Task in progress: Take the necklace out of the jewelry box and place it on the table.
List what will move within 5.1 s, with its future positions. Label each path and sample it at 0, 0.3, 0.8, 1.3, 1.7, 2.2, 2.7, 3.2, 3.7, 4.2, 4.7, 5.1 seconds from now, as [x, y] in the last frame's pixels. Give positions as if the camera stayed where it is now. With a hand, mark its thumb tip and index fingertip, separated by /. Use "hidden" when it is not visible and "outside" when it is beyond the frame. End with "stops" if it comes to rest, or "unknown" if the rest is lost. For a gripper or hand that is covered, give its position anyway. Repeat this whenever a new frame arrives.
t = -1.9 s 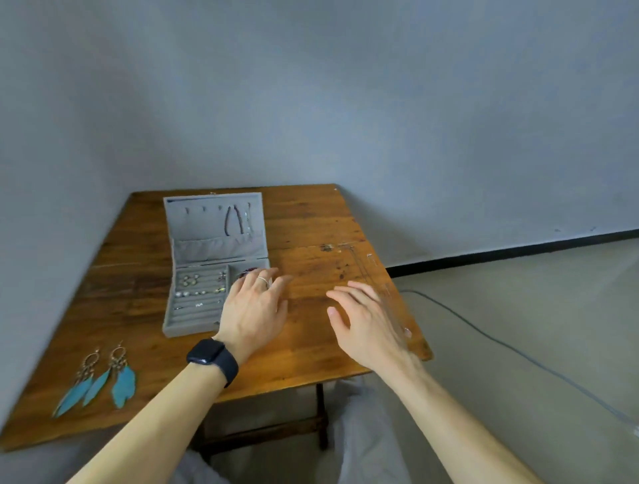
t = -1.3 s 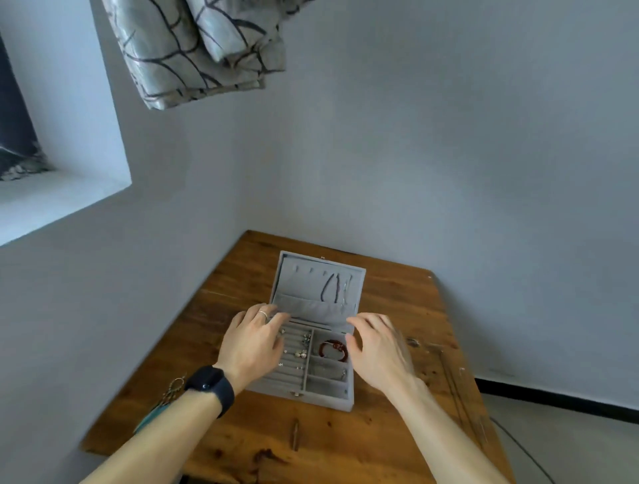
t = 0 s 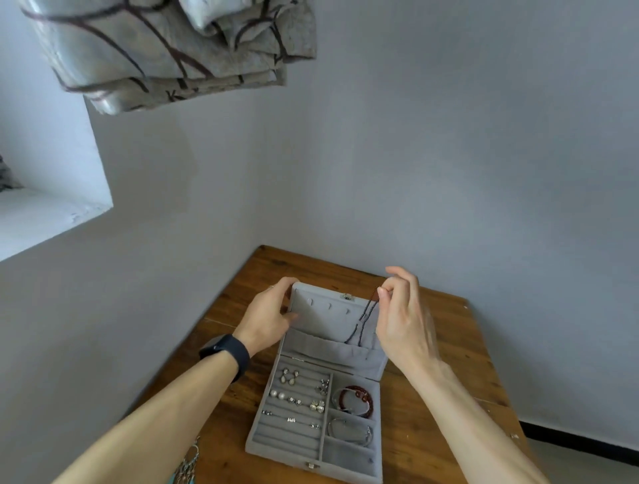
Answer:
dark red cord necklace: [363, 321] [379, 307] [415, 343] [440, 423] outside outside outside outside outside outside outside outside
left hand: [295, 313]/[298, 279] [301, 316]/[297, 271] [420, 325]/[417, 316] [415, 359]/[434, 379] [374, 467]/[387, 477] [351, 473]/outside [339, 481]/outside outside/[350, 483] outside/[401, 474] [443, 460]/[451, 456] [486, 440]/[480, 436] [489, 430]/[482, 423]
right hand: [385, 290]/[385, 292] [406, 263]/[407, 265] [464, 252]/[461, 254] [457, 458]/[467, 438] outside outside outside outside outside outside outside outside

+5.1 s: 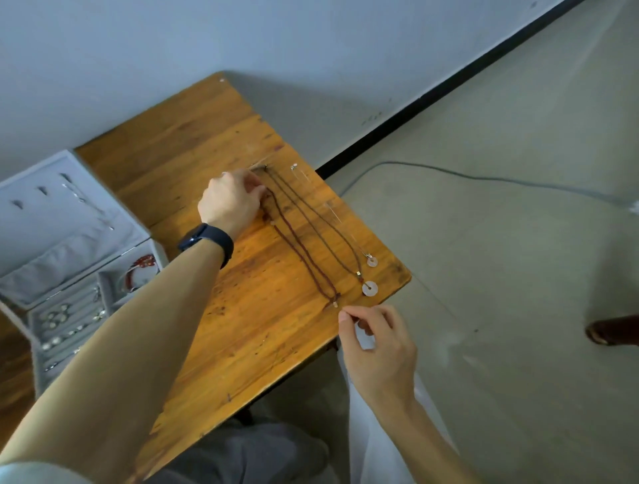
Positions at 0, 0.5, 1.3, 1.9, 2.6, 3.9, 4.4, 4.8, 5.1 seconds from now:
dark red cord necklace: [299, 245] [304, 241] [315, 246] [322, 210] stops
thin silver chain necklace: [87, 202] [87, 202] [87, 202] [87, 202] [87, 202] [64, 194] outside outside outside
left hand: [262, 182]/[259, 181] [263, 178]/[263, 177] [267, 185]/[267, 186] [237, 291]/[231, 265] [30, 332]/[32, 298] outside outside outside outside
right hand: [346, 314]/[346, 311] [332, 321]/[332, 298] [362, 337]/[357, 316] [324, 331]/[318, 308] [144, 278]/[137, 255] [67, 187]/[56, 188] outside outside outside

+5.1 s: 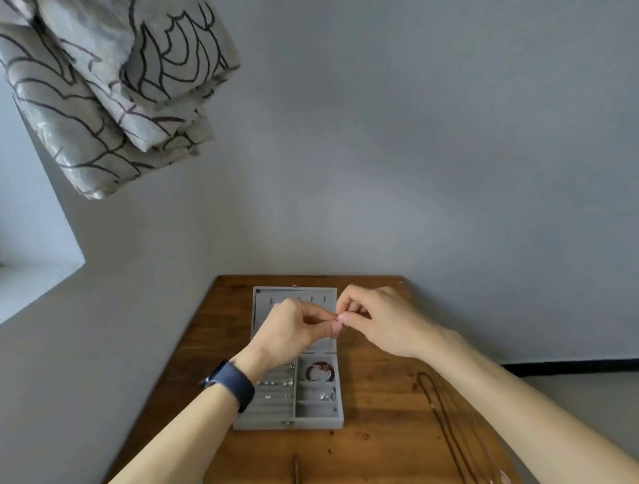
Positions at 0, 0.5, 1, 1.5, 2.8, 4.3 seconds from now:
thin silver chain necklace: [337, 327] [327, 456] [353, 457] [346, 468] [358, 474] [432, 449]
left hand: [345, 326]/[345, 327] [345, 418]/[347, 426] [322, 413]/[327, 437] [313, 421]/[320, 429] [333, 415]/[338, 425] [417, 397]/[420, 395]
right hand: [339, 314]/[338, 316] [348, 428]/[341, 426] [376, 482]/outside outside outside outside

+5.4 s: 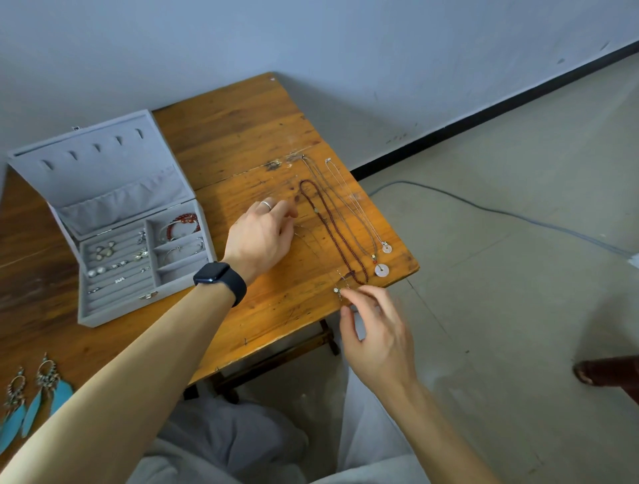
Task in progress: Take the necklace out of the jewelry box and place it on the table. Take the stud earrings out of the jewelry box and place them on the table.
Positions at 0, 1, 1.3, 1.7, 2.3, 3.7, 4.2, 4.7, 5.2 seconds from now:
white drop earring: [99, 254] [99, 254] [99, 254] [99, 254] [99, 254] [98, 250] [53, 260] [83, 382] [107, 399]
white drop earring: [108, 250] [108, 250] [108, 250] [108, 250] [108, 250] [108, 246] [94, 256] [111, 378] [130, 392]
left hand: [290, 217]/[291, 212] [304, 228]/[303, 217] [302, 227]/[302, 216] [276, 245]/[276, 223] [145, 317]/[140, 288] [85, 243]/[92, 237] [44, 256]/[50, 254] [72, 376]/[77, 371] [98, 390]/[104, 382]
right hand: [348, 309]/[345, 292] [333, 323]/[341, 292] [334, 325]/[341, 292] [374, 298]/[371, 276] [231, 274]/[224, 253] [108, 243]/[101, 237] [87, 250]/[90, 248] [112, 375]/[101, 377] [127, 389]/[122, 384]

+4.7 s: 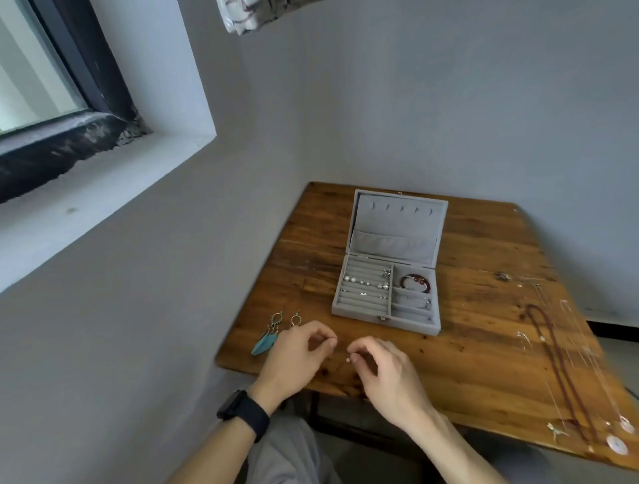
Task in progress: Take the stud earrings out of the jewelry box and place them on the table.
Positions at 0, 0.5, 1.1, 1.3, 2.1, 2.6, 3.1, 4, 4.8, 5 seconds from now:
white drop earring: [334, 348] [336, 370] [341, 349] [342, 345] [342, 338] stops
white drop earring: [348, 358] [351, 377] [350, 351] [351, 347] [350, 339] stops
silver ring dangle earring: [383, 274] [383, 274] [383, 274] [383, 274] [383, 274] [383, 274] [383, 274] [387, 270] [347, 266] [343, 273]
left hand: [335, 340]/[339, 339] [340, 360]/[343, 358] [345, 335]/[347, 335] [346, 327]/[348, 328] [340, 323]/[342, 317] [338, 314]/[340, 302] [369, 270]/[372, 260] [384, 262]/[383, 268] [345, 259]/[343, 260] [340, 264]/[337, 265]
right hand: [354, 357]/[348, 353] [357, 374]/[353, 368] [355, 341]/[352, 338] [355, 334]/[352, 332] [364, 337]/[362, 323] [379, 336]/[375, 323] [401, 273]/[397, 266] [394, 268]/[390, 271] [388, 270]/[390, 262] [390, 268]/[390, 265]

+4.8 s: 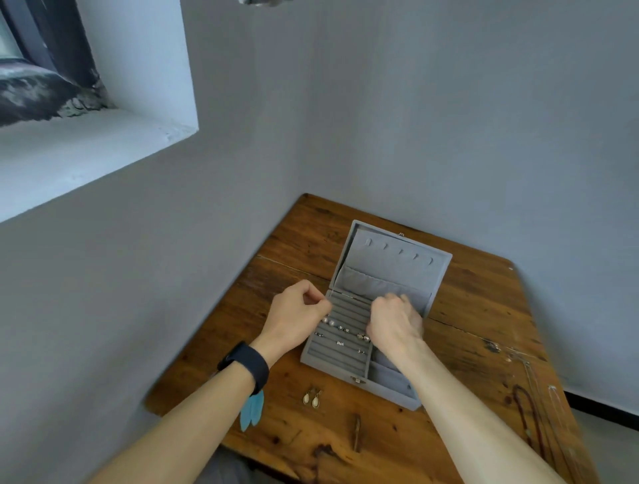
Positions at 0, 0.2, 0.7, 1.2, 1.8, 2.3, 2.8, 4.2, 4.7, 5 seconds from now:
silver ring dangle earring: [329, 311] [323, 320] [335, 391] [335, 454] [334, 415] stops
silver ring dangle earring: [370, 321] [372, 321] [385, 397] [355, 467] [346, 423] [347, 420] stops
pearl stud earring: [332, 323] [332, 323] [332, 323] [332, 323] [332, 323] [332, 323] [332, 323] [332, 323] [333, 323] [348, 323]
left hand: [328, 303]/[326, 304] [321, 309]/[318, 309] [335, 377]/[343, 373] [339, 438]/[347, 430] [341, 398]/[346, 391] [343, 399]/[346, 389] [346, 406]/[337, 391] [321, 316]/[328, 298] [326, 313]/[331, 306] [326, 317]/[329, 311]
right hand: [374, 319]/[377, 310] [376, 318]/[376, 313] [388, 389]/[388, 382] [364, 460]/[357, 446] [350, 410]/[347, 400] [352, 408]/[352, 392] [351, 420]/[356, 412] [346, 332]/[346, 318] [334, 323]/[331, 312] [351, 323]/[351, 316]

